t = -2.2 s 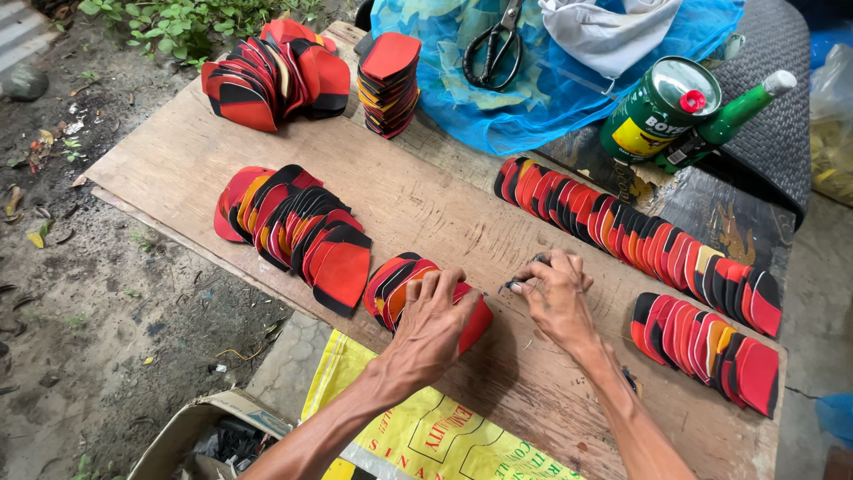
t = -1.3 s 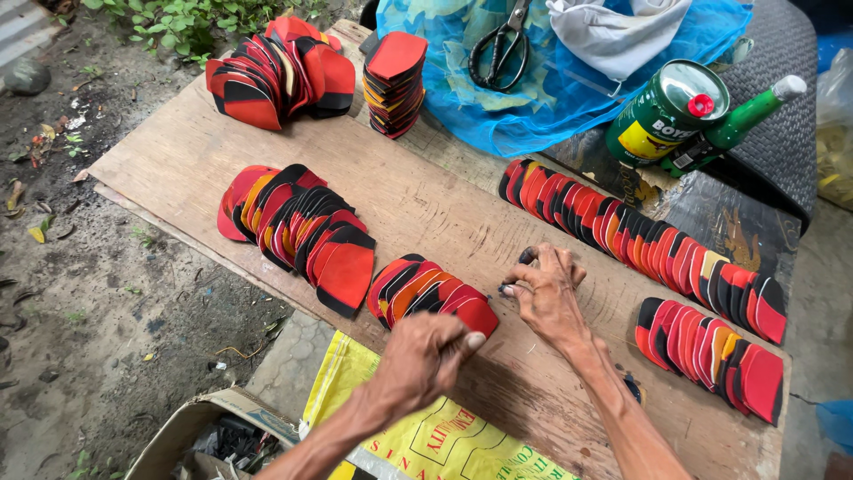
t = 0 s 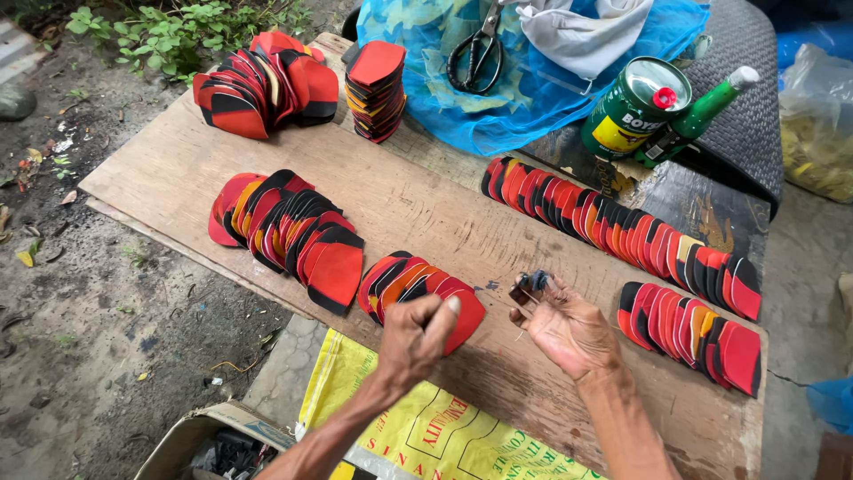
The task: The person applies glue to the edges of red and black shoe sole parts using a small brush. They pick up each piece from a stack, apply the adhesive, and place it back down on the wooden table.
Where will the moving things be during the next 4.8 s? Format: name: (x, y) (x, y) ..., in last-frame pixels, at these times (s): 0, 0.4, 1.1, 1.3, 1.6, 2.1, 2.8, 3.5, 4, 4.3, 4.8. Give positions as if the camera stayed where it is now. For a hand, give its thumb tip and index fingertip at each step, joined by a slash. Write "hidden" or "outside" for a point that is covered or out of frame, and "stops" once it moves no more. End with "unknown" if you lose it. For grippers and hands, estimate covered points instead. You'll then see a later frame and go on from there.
small dark glue applicator: (536, 281) (543, 286) (545, 285) (544, 286) (553, 289) (565, 291) (572, 335) (567, 344) (581, 328) stops
red sole piece with black end: (464, 315) (464, 315) (464, 315) (464, 315) (478, 322) (489, 319) (552, 305) (555, 305) (560, 318) stops
left hand: (449, 309)/(431, 332) (429, 364)/(473, 283) (458, 357)/(492, 315) (442, 335)/(490, 301) (458, 342)/(490, 321) (489, 310)/(485, 302) (551, 329)/(556, 272) (556, 323)/(559, 270) (561, 341)/(568, 283) (558, 337)/(567, 282) (551, 342)/(566, 288)
right hand: (550, 286)/(538, 274) (560, 291)/(554, 280) (560, 287)/(554, 277) (560, 289)/(556, 279) (568, 292)/(565, 280) (582, 298)/(567, 287) (582, 340)/(579, 328) (573, 347)/(573, 337) (587, 333)/(589, 323) stops

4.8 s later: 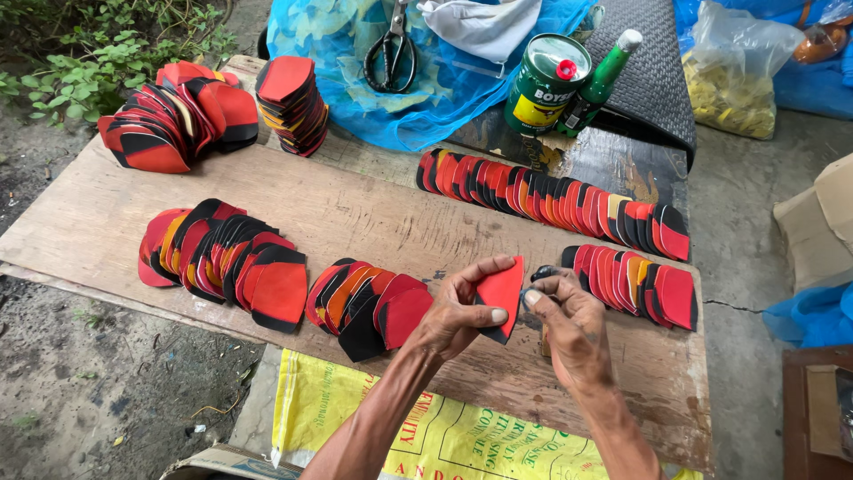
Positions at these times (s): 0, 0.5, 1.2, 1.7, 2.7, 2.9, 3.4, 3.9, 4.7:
small dark glue applicator: (526, 296) (535, 288) (530, 289) (537, 278) (557, 282) (551, 290) (550, 315) (592, 295) (471, 259)
red sole piece with black end: (501, 296) (504, 311) (501, 304) (501, 310) (517, 308) (519, 302) (537, 275) (486, 259) (368, 260)
left hand: (499, 316)/(509, 262) (496, 334)/(518, 279) (494, 325)/(513, 271) (491, 332)/(516, 277) (507, 329)/(532, 276) (512, 324)/(535, 270) (541, 294)/(542, 241) (459, 229)/(471, 249) (337, 249)/(350, 229)
right hand: (533, 299)/(530, 293) (544, 293)/(542, 283) (538, 294)/(535, 285) (546, 283)/(542, 275) (571, 286)/(566, 278) (562, 292)/(554, 286) (557, 318)/(552, 312) (606, 306)/(599, 293) (469, 259)/(473, 255)

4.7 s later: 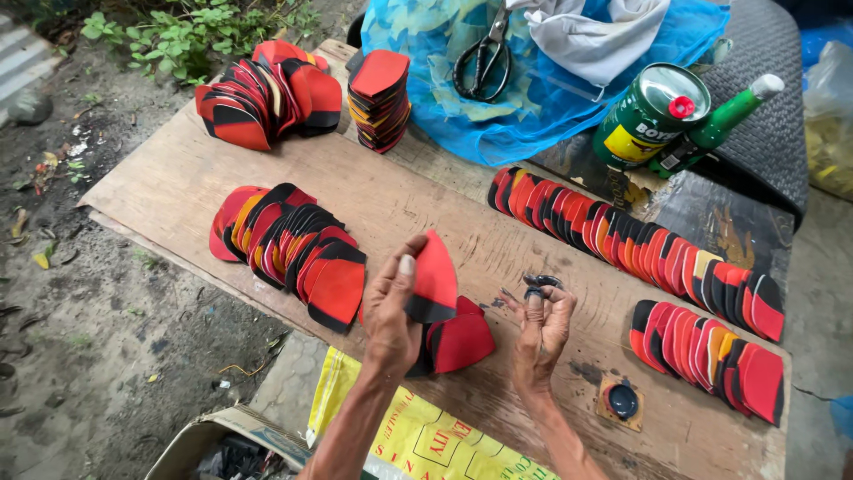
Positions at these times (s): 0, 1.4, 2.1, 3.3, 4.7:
small dark glue applicator: (533, 293) (493, 312) (494, 289) (530, 282) (712, 452)
red sole piece with black end: (432, 277) (459, 428) (452, 425) (455, 427) (536, 314)
left hand: (404, 261)/(418, 241) (450, 395)/(474, 400) (443, 393)/(466, 395) (442, 393)/(465, 399) (525, 306)/(552, 299)
right hand: (531, 293)/(536, 289) (496, 316)/(495, 307) (496, 293)/(497, 288) (533, 283)/(532, 282) (724, 467)/(729, 455)

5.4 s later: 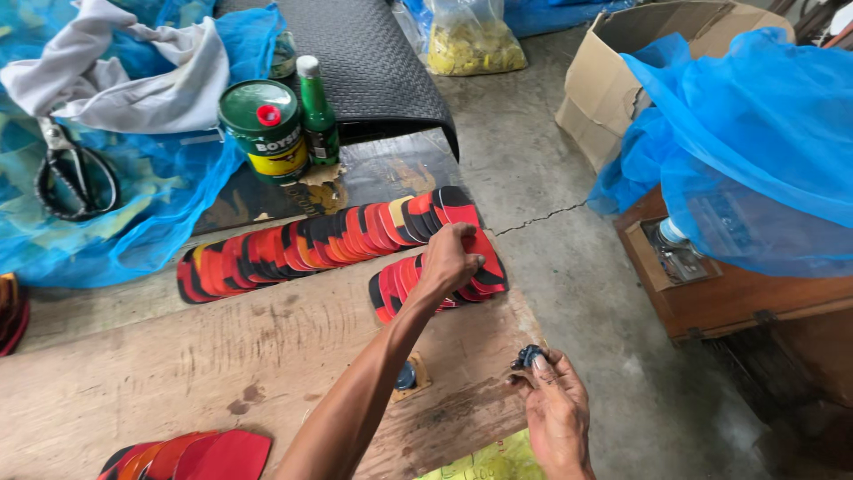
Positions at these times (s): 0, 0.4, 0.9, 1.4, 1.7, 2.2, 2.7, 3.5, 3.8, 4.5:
small dark glue applicator: (532, 356) (537, 353) (539, 349) (419, 336) (379, 332) (396, 360) (402, 356) (407, 359) (407, 342) (391, 335)
red sole piece with thin black tip: (232, 457) (232, 457) (232, 457) (232, 457) (232, 457) (232, 457) (248, 427) (276, 448) (325, 402) (358, 403)
left hand: (479, 259)/(470, 229) (490, 265)/(479, 236) (480, 254)/(476, 231) (216, 371)/(220, 352) (311, 433)/(284, 388) (214, 459)/(235, 382) (251, 457)/(253, 414) (290, 443)/(289, 413) (332, 416)/(330, 351) (363, 415)/(364, 351)
right hand: (541, 362)/(536, 354) (546, 358)/(541, 352) (549, 356)/(545, 346) (426, 338)/(423, 325) (385, 335)/(384, 322) (406, 357)/(391, 345) (411, 351)/(399, 345) (411, 359)/(408, 346) (414, 345)/(412, 332) (397, 334)/(395, 326)

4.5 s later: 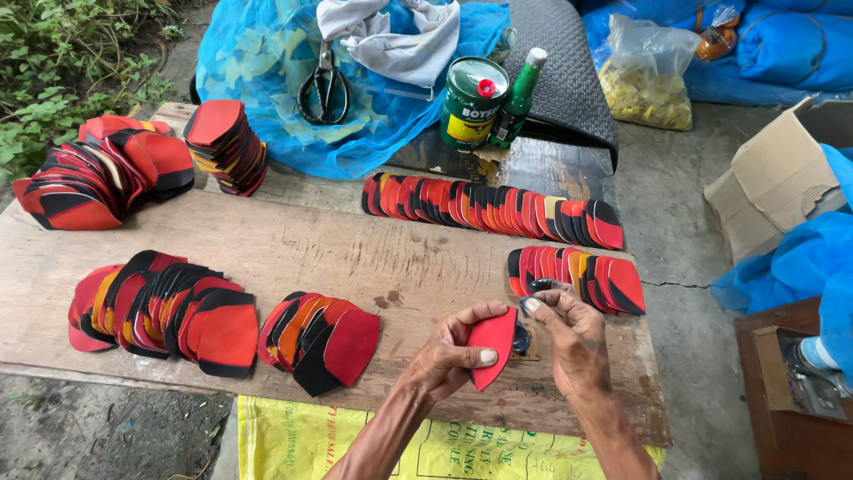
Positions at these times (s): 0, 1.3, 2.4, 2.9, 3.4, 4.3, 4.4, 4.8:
small dark glue applicator: (526, 307) (506, 320) (512, 316) (520, 311) (538, 299) (533, 305) (517, 305) (471, 307)
red sole piece with thin black tip: (492, 345) (488, 290) (488, 288) (491, 304) (499, 332) (284, 232) (284, 234) (260, 227)
left hand: (491, 358)/(502, 309) (493, 311)/(487, 259) (494, 309)/(487, 257) (494, 329)/(496, 269) (493, 361)/(514, 294) (278, 238)/(287, 208) (275, 241)/(286, 212) (368, 346)/(374, 300)
right hand: (533, 307)/(532, 300) (512, 323)/(511, 319) (516, 318)/(514, 312) (523, 312)/(522, 306) (546, 302)/(546, 292) (543, 308)/(540, 300) (525, 307)/(523, 296) (477, 311)/(477, 300)

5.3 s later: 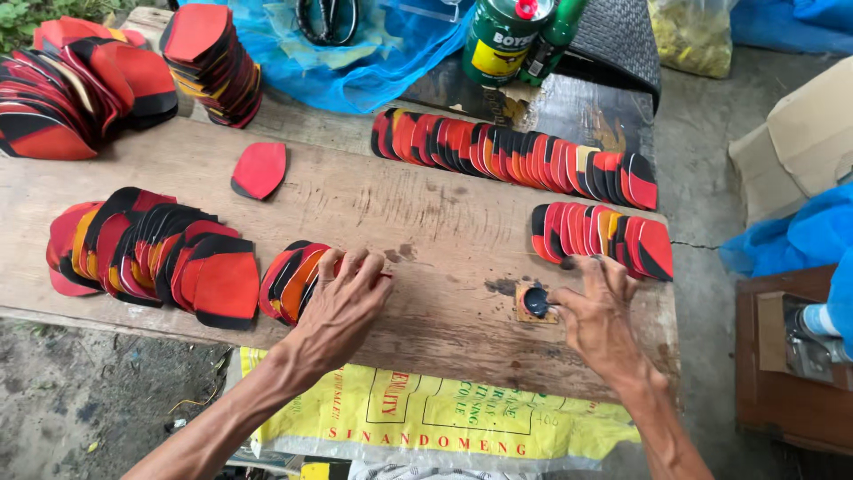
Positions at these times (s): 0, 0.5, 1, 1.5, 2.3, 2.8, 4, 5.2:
small dark glue applicator: (550, 307) (538, 303) (550, 302) (539, 309) (538, 308) (547, 295) (532, 308) (409, 235)
plain red sole piece: (375, 277) (417, 325) (507, 288) (529, 286) (525, 302) (524, 326) (531, 288) (277, 173)
left hand: (365, 311)/(383, 283) (416, 327)/(429, 295) (506, 297)/(508, 252) (526, 302)/(528, 245) (521, 314)/(528, 260) (515, 334)/(528, 286) (521, 310)/(525, 244) (278, 179)/(283, 151)
right hand: (561, 314)/(551, 302) (551, 310)/(542, 294) (559, 307)/(557, 298) (544, 311)/(541, 303) (545, 310)/(542, 305) (555, 298)/(552, 292) (540, 311)/(534, 304) (415, 242)/(417, 232)

